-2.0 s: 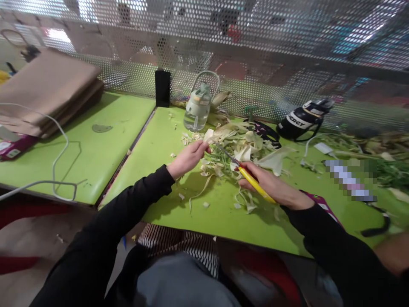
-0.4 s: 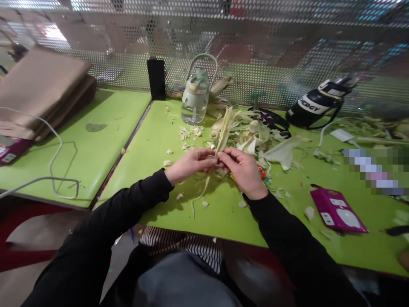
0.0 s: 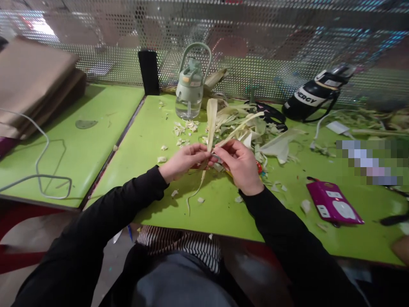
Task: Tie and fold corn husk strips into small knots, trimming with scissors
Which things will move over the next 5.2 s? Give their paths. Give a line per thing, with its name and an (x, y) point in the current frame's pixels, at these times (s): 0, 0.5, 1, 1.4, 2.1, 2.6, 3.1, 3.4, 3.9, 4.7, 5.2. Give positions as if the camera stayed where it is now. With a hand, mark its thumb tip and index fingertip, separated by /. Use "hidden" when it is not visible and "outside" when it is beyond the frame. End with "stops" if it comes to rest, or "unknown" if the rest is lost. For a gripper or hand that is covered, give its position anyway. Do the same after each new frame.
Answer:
right hand: (213, 147)/(217, 149) (213, 147)/(217, 151) (215, 145)/(220, 146) (219, 142)/(221, 149) (211, 147)/(218, 151) (212, 146)/(216, 152) (215, 145)/(213, 145) (214, 147)/(215, 143) (210, 150)/(221, 146) (207, 158)/(205, 157) (216, 155)/(216, 158)

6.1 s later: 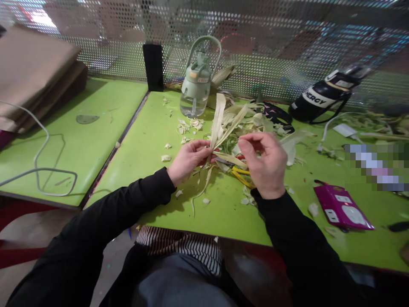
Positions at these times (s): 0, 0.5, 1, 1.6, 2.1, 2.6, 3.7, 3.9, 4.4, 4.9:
corn husk strip bundle: (213, 150) (217, 151) (216, 151) (215, 150) (216, 150) (215, 147) (215, 150) (213, 152) (213, 155) (208, 167)
left hand: (212, 149)/(212, 146) (217, 154)/(214, 152) (215, 155)/(214, 155) (214, 154)/(213, 154) (214, 152)/(213, 150) (212, 149)/(213, 147) (215, 153)/(215, 155) (213, 152)/(214, 154) (217, 153)/(213, 154) (219, 165)/(216, 162)
right hand: (237, 139)/(236, 143) (220, 149)/(222, 153) (218, 153)/(217, 153) (219, 153)/(218, 153) (221, 149)/(223, 148) (221, 150)/(224, 149) (217, 152)/(218, 153) (220, 157)/(215, 154) (210, 166)/(206, 162) (210, 164)/(208, 166)

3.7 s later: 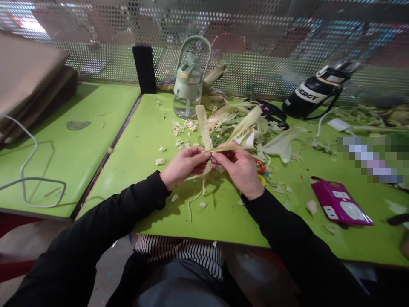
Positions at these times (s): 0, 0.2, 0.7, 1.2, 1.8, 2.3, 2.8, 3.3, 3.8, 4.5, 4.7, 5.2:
corn husk strip bundle: (210, 151) (207, 153) (207, 157) (203, 169) (212, 152) (211, 154) (210, 155) (209, 156) (206, 155) (209, 159) stops
left hand: (210, 154)/(210, 156) (208, 154)/(208, 155) (212, 154)/(207, 156) (214, 166)/(211, 163) (210, 153)/(208, 150) (209, 155)/(207, 152) (208, 154)/(206, 152) (208, 155)/(204, 153) (203, 151)/(200, 150) (211, 159)/(207, 159) stops
right hand: (212, 153)/(213, 154) (214, 158)/(209, 156) (204, 168)/(200, 164) (204, 166)/(202, 168) (220, 154)/(216, 154) (213, 156)/(214, 152) (212, 157)/(214, 154) (209, 156)/(212, 155) (212, 157)/(208, 154) (207, 155)/(209, 153) (205, 157)/(211, 156) (212, 152)/(214, 152)

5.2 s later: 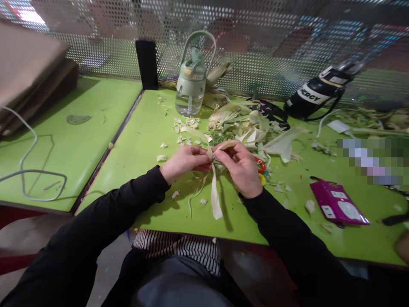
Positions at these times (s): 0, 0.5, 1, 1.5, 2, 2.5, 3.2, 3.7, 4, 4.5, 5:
left hand: (213, 158)/(210, 159) (214, 161)/(213, 162) (212, 160)/(211, 161) (212, 160)/(212, 160) (211, 159)/(212, 157) (211, 157)/(210, 156) (215, 162)/(214, 162) (214, 159)/(213, 161) (214, 159)/(214, 160) (208, 148)/(206, 150) (209, 145)/(207, 147)
right hand: (215, 150)/(216, 150) (220, 147)/(216, 144) (222, 147)/(211, 148) (215, 154)/(214, 155) (213, 157)/(212, 159) (217, 150)/(218, 152) (222, 143)/(222, 144) (226, 140)/(226, 140) (226, 141)/(226, 141) (219, 155)/(222, 152) (215, 153)/(214, 148)

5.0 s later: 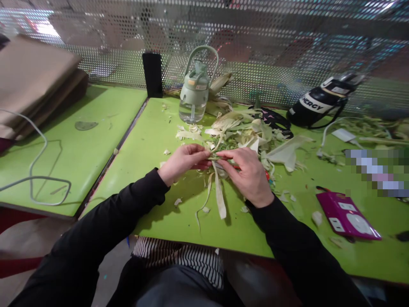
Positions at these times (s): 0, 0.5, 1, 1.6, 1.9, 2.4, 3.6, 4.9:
corn husk strip bundle: (213, 158) (212, 160) (212, 165) (213, 160) (213, 165) (207, 163) (214, 165) (212, 168)
left hand: (211, 153)/(208, 155) (211, 157)/(208, 156) (212, 165)/(212, 164) (215, 162)/(211, 165) (213, 164)/(211, 167) (214, 172)/(211, 173) (215, 165)/(216, 175) (211, 161)/(214, 170)
right hand: (217, 162)/(216, 156) (214, 164)/(216, 160) (214, 166)/(213, 164) (215, 161)/(217, 161) (213, 167)/(216, 167) (214, 169)/(204, 166) (223, 160)/(216, 158) (217, 168)/(214, 168)

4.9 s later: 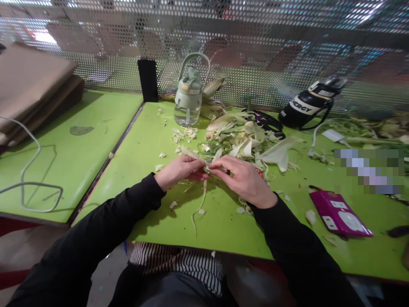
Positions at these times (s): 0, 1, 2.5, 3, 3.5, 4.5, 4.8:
left hand: (206, 162)/(209, 171) (209, 169)/(204, 164) (213, 168)/(206, 169) (208, 166)/(207, 166) stops
right hand: (211, 168)/(209, 169) (211, 166)/(214, 166) (214, 165)/(220, 165) (211, 166)/(220, 165) (212, 162)/(215, 162) (213, 162)/(211, 163) (212, 163)/(213, 166)

